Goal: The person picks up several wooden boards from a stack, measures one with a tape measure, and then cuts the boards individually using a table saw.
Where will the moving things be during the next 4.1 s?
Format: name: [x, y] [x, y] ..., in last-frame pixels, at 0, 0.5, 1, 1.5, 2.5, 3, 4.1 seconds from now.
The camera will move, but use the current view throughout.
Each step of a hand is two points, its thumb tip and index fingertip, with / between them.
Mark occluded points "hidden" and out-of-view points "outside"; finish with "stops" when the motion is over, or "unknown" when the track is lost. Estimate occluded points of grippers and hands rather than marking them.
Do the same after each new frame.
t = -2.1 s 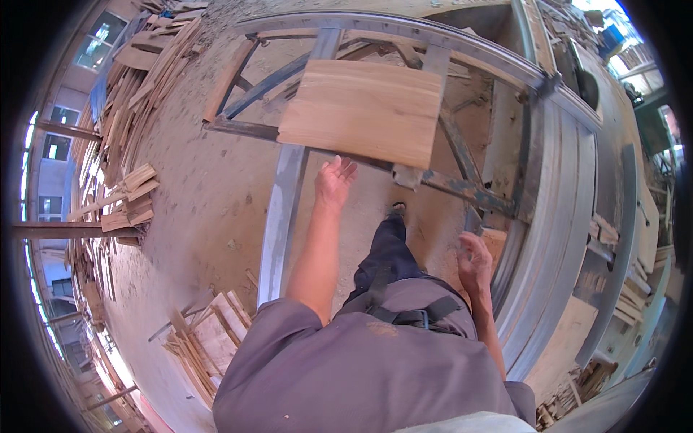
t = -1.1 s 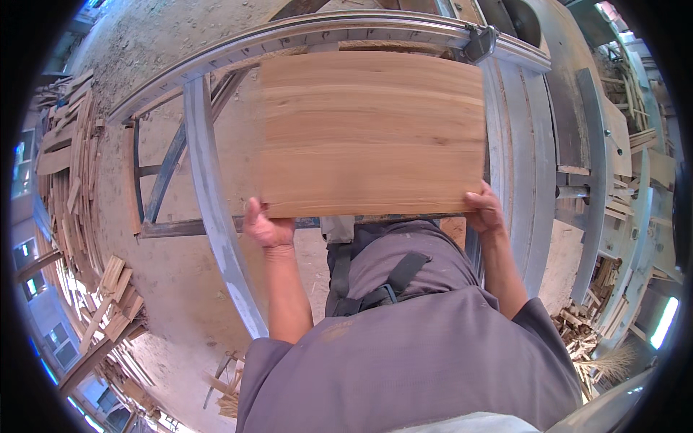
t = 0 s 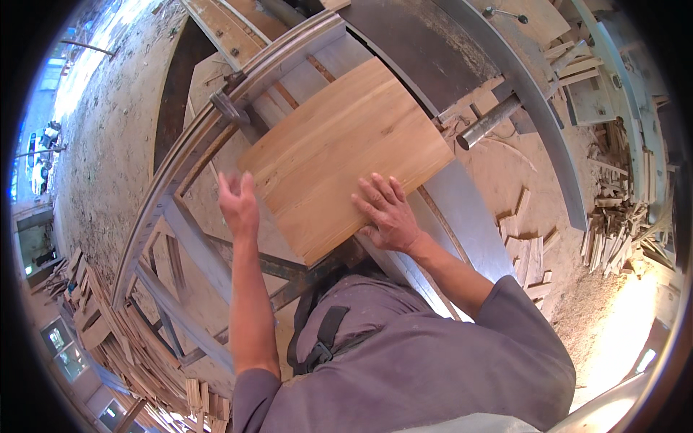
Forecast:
glued wooden panel: [344, 157] [330, 131] [324, 121] [324, 123] [321, 119] [319, 117] [305, 103]
sliding saw table with crosscut fence: [406, 222] [406, 222] [406, 222] [406, 222] [406, 222] [406, 222] [354, 163]
left hand: [249, 175]/[227, 172] [226, 97]/[223, 112] [256, 157]/[247, 156] [262, 158]/[266, 157] [255, 167]/[259, 163] [254, 169]/[258, 164] [205, 127]/[193, 95]
right hand: [366, 231]/[355, 198] [356, 200]/[343, 168] [347, 181]/[334, 151] [347, 181]/[334, 151] [336, 156]/[333, 132] [329, 158]/[331, 124] [312, 129]/[313, 104]

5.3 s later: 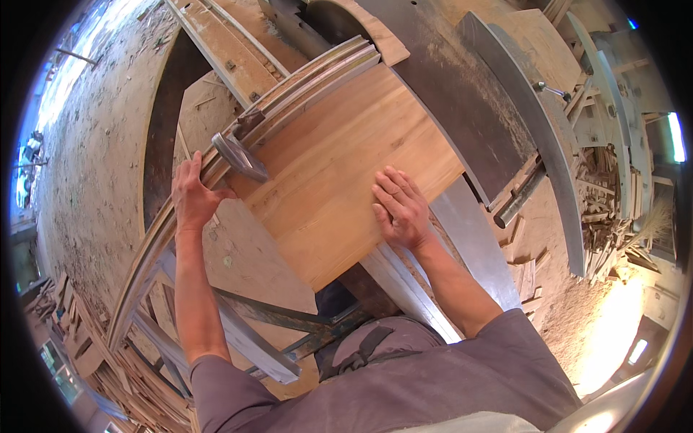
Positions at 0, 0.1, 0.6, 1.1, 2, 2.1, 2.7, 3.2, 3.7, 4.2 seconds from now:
glued wooden panel: [344, 173] [345, 176] [357, 194] [350, 175] [291, 97] [289, 93] [268, 83] [261, 98] [275, 135] [292, 180]
sliding saw table with crosscut fence: [401, 249] [402, 253] [411, 266] [401, 251] [338, 185] [333, 180] [328, 153] [332, 166] [355, 211] [404, 240]
left hand: [231, 195]/[201, 153] [231, 197]/[201, 154] [231, 185]/[209, 162] [209, 154]/[204, 151] [175, 99]/[173, 104] [174, 96]/[172, 100] [171, 76]/[171, 82] [165, 85]/[164, 93] [168, 124]/[152, 114] [272, 254]/[263, 236]
right hand: [380, 204]/[378, 188] [381, 206]/[379, 190] [393, 222]/[394, 198] [375, 201]/[377, 176] [313, 127]/[315, 102] [309, 122]/[311, 97] [297, 98]/[297, 76] [296, 108]/[294, 83] [313, 143]/[309, 116] [345, 174]/[340, 150]

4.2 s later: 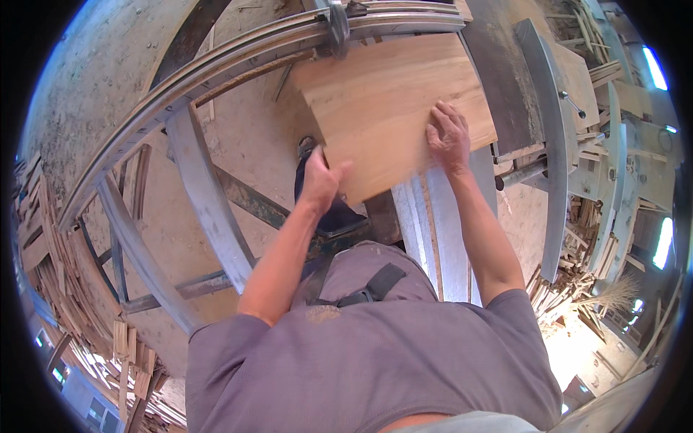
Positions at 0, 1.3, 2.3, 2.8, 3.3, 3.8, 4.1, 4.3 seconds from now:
glued wooden panel: [392, 110] [542, 224] [455, 147] [443, 121] [440, 119] [443, 118] [437, 116] [436, 117]
metal flip stop: [337, 26] [337, 26] [353, 52] [362, 68] [375, 72] [378, 71] stops
left hand: [351, 163]/[339, 147] [470, 231]/[492, 204] [429, 54]/[420, 35] [363, 38]/[362, 36] [377, 41]/[375, 41] [377, 40]/[374, 38] [318, 30]/[307, 38] [313, 39]/[301, 48]
right hand: [431, 125]/[435, 107] [611, 186]/[606, 173] [490, 184]/[485, 170] [471, 151]/[468, 143] [464, 152]/[463, 142] [467, 153]/[459, 171] [458, 157]/[455, 174] [462, 160]/[461, 174]

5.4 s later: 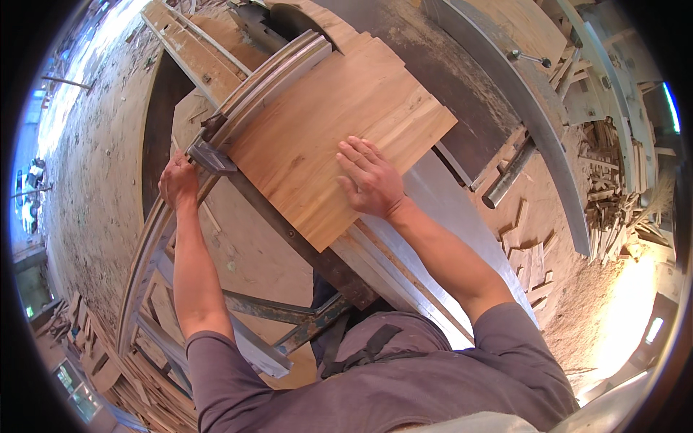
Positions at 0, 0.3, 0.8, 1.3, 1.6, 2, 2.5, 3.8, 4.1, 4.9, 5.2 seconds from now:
glued wooden panel: [330, 135] [332, 141] [322, 147] [321, 149] [323, 148] [323, 144] [327, 146] [531, 153] [520, 122] [547, 95] [538, 256]
sliding saw table with crosscut fence: [379, 222] [381, 227] [378, 227] [377, 229] [379, 230] [378, 221] [379, 226] [385, 204] [364, 192] [376, 186] [374, 205]
left hand: [177, 149]/[180, 156] [173, 149]/[176, 157] [168, 150]/[171, 156] [167, 149]/[170, 153] [172, 149]/[175, 155] [180, 148]/[184, 157] [183, 149]/[188, 157] [174, 151]/[179, 154] [174, 156]/[180, 162] [183, 158]/[187, 159] [182, 148]/[175, 140]
right hand: [346, 177]/[342, 156] [344, 177]/[342, 155] [344, 176]/[343, 155] [343, 173]/[342, 151] [347, 174]/[345, 152] [350, 172]/[346, 150] [381, 155]/[388, 129] [543, 211]/[550, 200] [550, 172]/[551, 159] [598, 197]/[603, 183] [544, 319]/[549, 297]

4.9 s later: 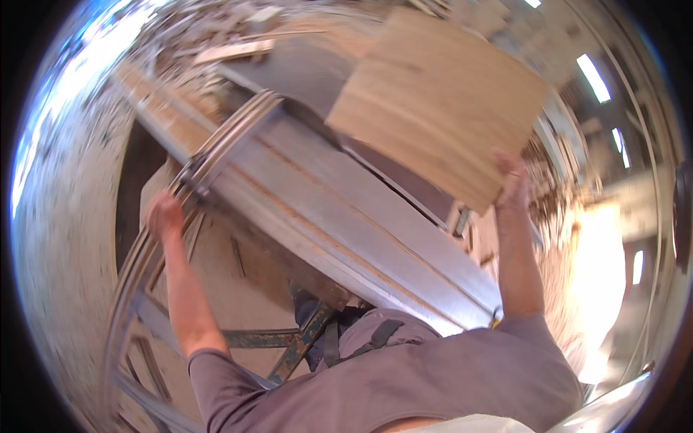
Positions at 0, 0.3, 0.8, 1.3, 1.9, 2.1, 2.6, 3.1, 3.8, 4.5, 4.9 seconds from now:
glued wooden panel: [439, 106] [468, 214] [478, 286] [469, 295] [494, 324] [506, 338] [528, 347] [440, 307] [422, 292] [438, 295] [505, 312]
sliding saw table with crosscut fence: [330, 216] [332, 245] [422, 293] stops
left hand: [168, 198]/[170, 202] [164, 193]/[157, 187] [384, 224]/[380, 220] [425, 239]/[425, 245] [445, 275]/[445, 278] [461, 311]/[458, 300] [507, 372]/[515, 344] unknown
right hand: [497, 155]/[500, 147] [500, 262]/[497, 248] [494, 329]/[493, 315] [493, 345]/[490, 327] [511, 382]/[520, 350] [518, 389]/[529, 360] [523, 379]/[528, 351] [421, 377]/[442, 350] [421, 359]/[438, 339] [422, 357]/[440, 334] [470, 372]/[488, 352]

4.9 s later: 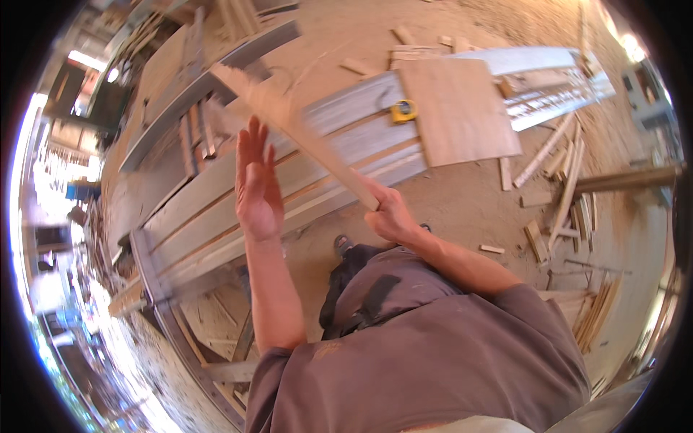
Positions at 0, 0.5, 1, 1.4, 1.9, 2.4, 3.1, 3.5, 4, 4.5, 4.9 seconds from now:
glued wooden panel: [298, 130] [451, 154] [475, 132] [457, 109] [456, 108] [456, 112] [458, 105] stops
left hand: [248, 167]/[245, 129] [389, 160]/[392, 154] [435, 145]/[434, 136] [442, 174]/[424, 137] [435, 178]/[418, 143] [432, 179]/[418, 152] [429, 164]/[422, 139] [431, 164]/[424, 141] [426, 165]/[420, 145] [432, 164]/[422, 142] [425, 163]/[416, 142]
right hand: [373, 210]/[350, 175] [505, 199]/[496, 179] [531, 153]/[526, 150] [516, 148]/[518, 141] [514, 157]/[517, 145] [512, 172]/[517, 149] [510, 158]/[519, 135] [512, 157]/[520, 135] [509, 158]/[519, 139] [512, 137]/[514, 127] [488, 108]/[489, 112]

